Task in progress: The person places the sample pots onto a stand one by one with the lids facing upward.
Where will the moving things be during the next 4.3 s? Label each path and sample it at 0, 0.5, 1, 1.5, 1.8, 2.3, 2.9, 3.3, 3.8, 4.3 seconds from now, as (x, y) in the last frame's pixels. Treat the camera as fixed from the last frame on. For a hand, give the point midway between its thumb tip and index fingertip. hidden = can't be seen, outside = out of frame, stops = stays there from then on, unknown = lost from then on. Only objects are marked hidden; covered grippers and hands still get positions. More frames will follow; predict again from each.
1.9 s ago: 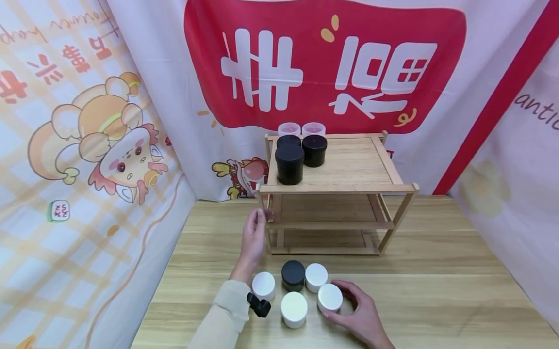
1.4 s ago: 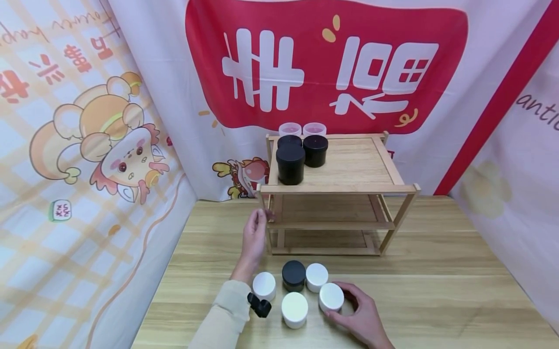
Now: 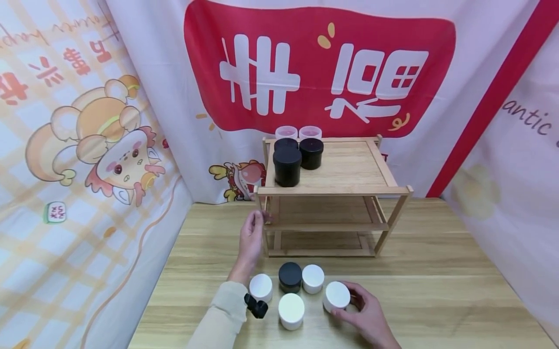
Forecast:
white sample pot: (336, 297) (352, 276) (361, 257) (364, 237) (362, 225) (356, 204) (345, 189) (337, 182) (326, 175) (320, 173)
right hand: (330, 295) (346, 274) (355, 256) (358, 235) (356, 222) (350, 199) (340, 182) (332, 175) (323, 169) (316, 166)

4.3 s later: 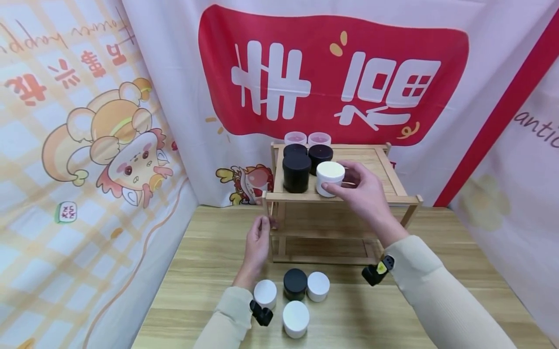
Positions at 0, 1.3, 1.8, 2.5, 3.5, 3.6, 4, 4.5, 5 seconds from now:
right hand: (326, 172) (320, 173) (320, 173) (350, 187) (347, 249) (344, 254) (336, 269) (328, 283) (323, 283)

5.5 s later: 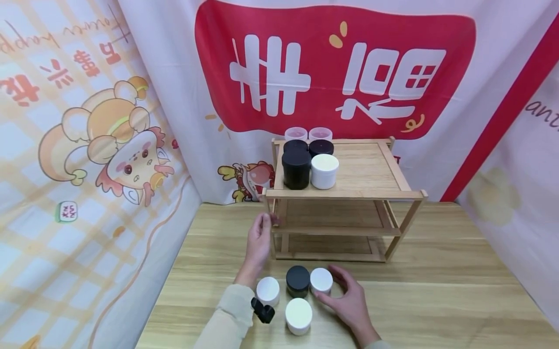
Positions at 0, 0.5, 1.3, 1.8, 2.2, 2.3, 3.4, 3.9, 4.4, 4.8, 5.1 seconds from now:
white sample pot: (321, 282) (321, 282) (325, 282) (339, 274) (351, 263) (353, 262) (370, 208) (367, 182) (360, 172) (354, 166) (351, 160)
right hand: (317, 278) (316, 280) (319, 281) (333, 273) (345, 262) (347, 260) (364, 201) (363, 174) (357, 164) (352, 159) (348, 156)

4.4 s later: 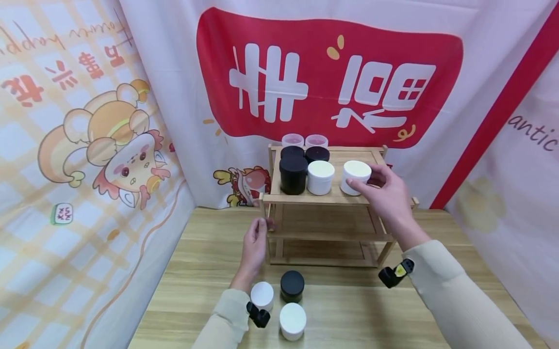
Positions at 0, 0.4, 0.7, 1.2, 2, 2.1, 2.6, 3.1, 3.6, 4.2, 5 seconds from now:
white sample pot: (355, 177) (350, 172) (346, 166) (343, 159) (343, 154) (343, 154) (343, 151) stops
right hand: (353, 170) (347, 165) (343, 162) (341, 157) (340, 156) (341, 155) (341, 152) (338, 150) (338, 150) (341, 151) (366, 169)

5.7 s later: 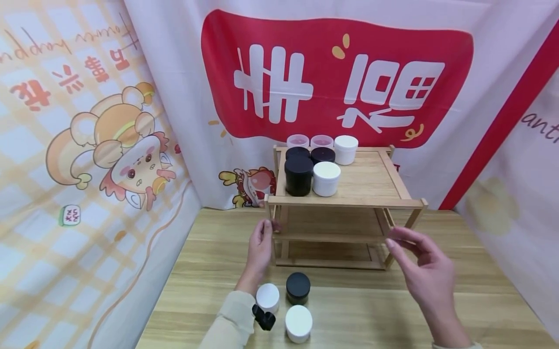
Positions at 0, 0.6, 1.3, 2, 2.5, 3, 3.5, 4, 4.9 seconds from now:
right hand: (386, 236) (360, 271) (328, 290) (306, 310) (297, 316) (293, 319) stops

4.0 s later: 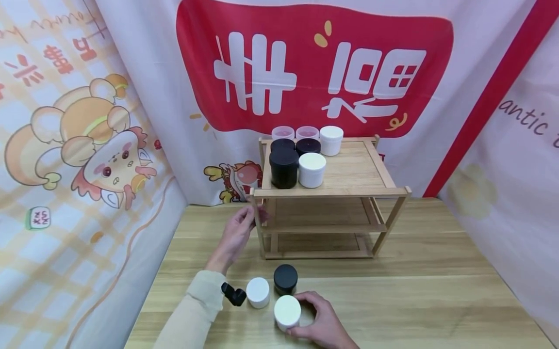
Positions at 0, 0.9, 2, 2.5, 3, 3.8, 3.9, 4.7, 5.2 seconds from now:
large white sample pot: (287, 313) (288, 313) (290, 312) (302, 299) (316, 283) (334, 258) (336, 257) (340, 251) (341, 249)
right hand: (283, 312) (283, 313) (285, 312) (299, 301) (312, 285) (330, 260) (332, 260) (336, 253) (337, 251)

